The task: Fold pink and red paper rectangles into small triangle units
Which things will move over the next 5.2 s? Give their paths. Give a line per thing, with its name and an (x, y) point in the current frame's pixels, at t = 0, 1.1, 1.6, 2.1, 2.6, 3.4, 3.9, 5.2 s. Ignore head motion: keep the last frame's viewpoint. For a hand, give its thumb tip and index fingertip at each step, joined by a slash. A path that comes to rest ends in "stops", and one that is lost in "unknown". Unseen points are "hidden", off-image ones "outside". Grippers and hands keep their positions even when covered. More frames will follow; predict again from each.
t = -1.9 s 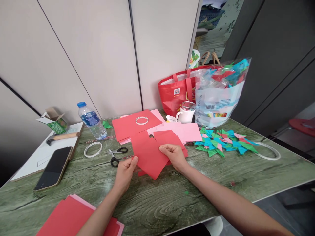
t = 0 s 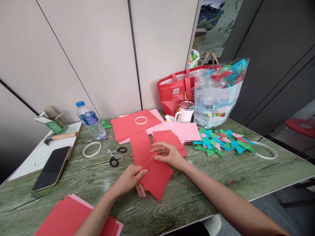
red paper sheet: (157, 176) (155, 175) (154, 162) (165, 143) (167, 140) stops
red paper sheet: (142, 147) (142, 147) (142, 147) (142, 147) (143, 153) (143, 155) (138, 154) (150, 162)
left hand: (149, 171)/(147, 182) (146, 165)/(145, 179) (144, 161)/(144, 172) (148, 176)/(146, 156) (139, 162)/(140, 153) (137, 157)/(137, 152) (129, 154)/(123, 146) (145, 163)/(141, 150)
right hand: (155, 159)/(152, 148) (157, 158)/(158, 160) (158, 149)/(156, 150) (173, 138)/(171, 129) (155, 175)/(149, 158) (155, 178)/(148, 160) (152, 165)/(148, 167) (157, 152)/(155, 148)

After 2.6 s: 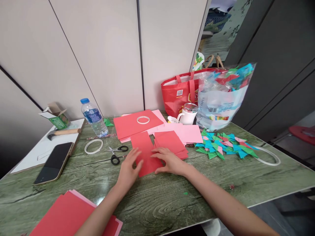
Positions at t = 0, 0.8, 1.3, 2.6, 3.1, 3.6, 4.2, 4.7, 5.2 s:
red paper sheet: (145, 153) (145, 154) (141, 152) (153, 161) (152, 161) (152, 162) (151, 168) stops
left hand: (140, 162)/(141, 153) (138, 156)/(138, 151) (131, 153)/(124, 144) (146, 162)/(143, 149) (148, 165)/(145, 152) (148, 166)/(147, 153) (142, 158)/(144, 151) (142, 159)/(144, 152) (142, 159)/(143, 154)
right hand: (156, 175)/(150, 158) (155, 178)/(149, 160) (154, 165)/(150, 166) (159, 152)/(156, 148) (158, 153)/(156, 149) (158, 153)/(156, 149) (156, 158)/(153, 155) stops

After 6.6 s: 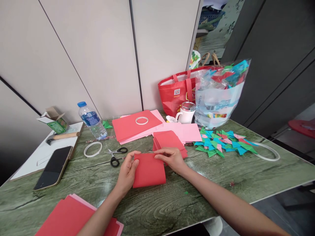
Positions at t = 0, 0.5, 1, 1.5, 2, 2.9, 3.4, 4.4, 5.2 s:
red paper sheet: (149, 170) (150, 173) (150, 160) (150, 159) (151, 156) (151, 156) (149, 156) (148, 149) (159, 192)
left hand: (140, 160)/(139, 155) (142, 162)/(144, 158) (147, 164)/(144, 155) (148, 165)/(147, 163) (142, 160)/(144, 160) (138, 157)/(142, 160) (150, 167)/(156, 175) (139, 158)/(143, 158) (147, 176)/(140, 182)
right hand: (155, 156)/(154, 154) (153, 159)/(152, 161) (158, 151)/(157, 154) (159, 149)/(158, 152) (161, 147)/(159, 149) (161, 147)/(159, 148) (160, 148)/(158, 150) (157, 153)/(160, 156) (153, 173)/(152, 175)

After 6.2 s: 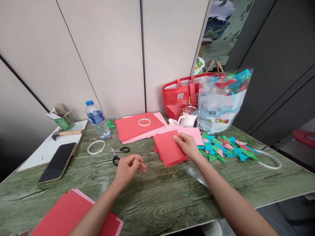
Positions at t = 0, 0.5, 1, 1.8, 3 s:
red paper sheet: (169, 146) (171, 152) (165, 153) (164, 153) (152, 141)
stack of folded red papers: (172, 161) (172, 161) (159, 150) (158, 149) (146, 139)
stack of folded pink papers: (190, 134) (190, 134) (180, 139) (181, 143) (161, 130)
black-handled scissors: (117, 154) (117, 154) (117, 154) (117, 154) (125, 151)
left hand: (142, 157)/(144, 163) (155, 146)/(152, 143) (159, 162)/(154, 143) (156, 161)/(158, 150) (126, 152)/(126, 144)
right hand: (174, 137)/(177, 143) (173, 147)/(178, 140) (182, 136)/(183, 129) (176, 137)/(178, 130) (156, 133)/(163, 125)

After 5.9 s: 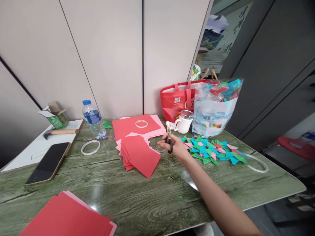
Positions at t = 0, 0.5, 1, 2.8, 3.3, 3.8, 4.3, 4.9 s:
red paper sheet: (142, 156) (142, 156) (147, 139) (146, 149) (150, 153) (143, 153) (150, 130) (134, 137)
black-handled scissors: (169, 140) (162, 150) (175, 139) hidden hidden hidden (175, 141) (169, 142)
right hand: (161, 145)/(163, 140) (159, 157)/(160, 153) (164, 144)/(168, 140) unknown

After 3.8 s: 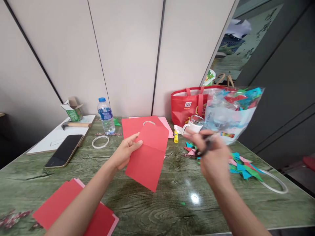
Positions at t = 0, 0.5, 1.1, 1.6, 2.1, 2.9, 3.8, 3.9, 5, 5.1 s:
red paper sheet: (149, 153) (158, 131) (142, 137) (140, 136) (133, 136) (139, 143) stops
black-handled scissors: hidden (183, 145) (176, 145) (184, 149) (146, 168) (150, 166) stops
left hand: (144, 142)/(146, 134) (138, 140)/(142, 135) (142, 140)/(139, 135) (140, 139)/(138, 134) (133, 137)/(131, 133) (143, 146)/(140, 145) (143, 147)/(141, 147) stops

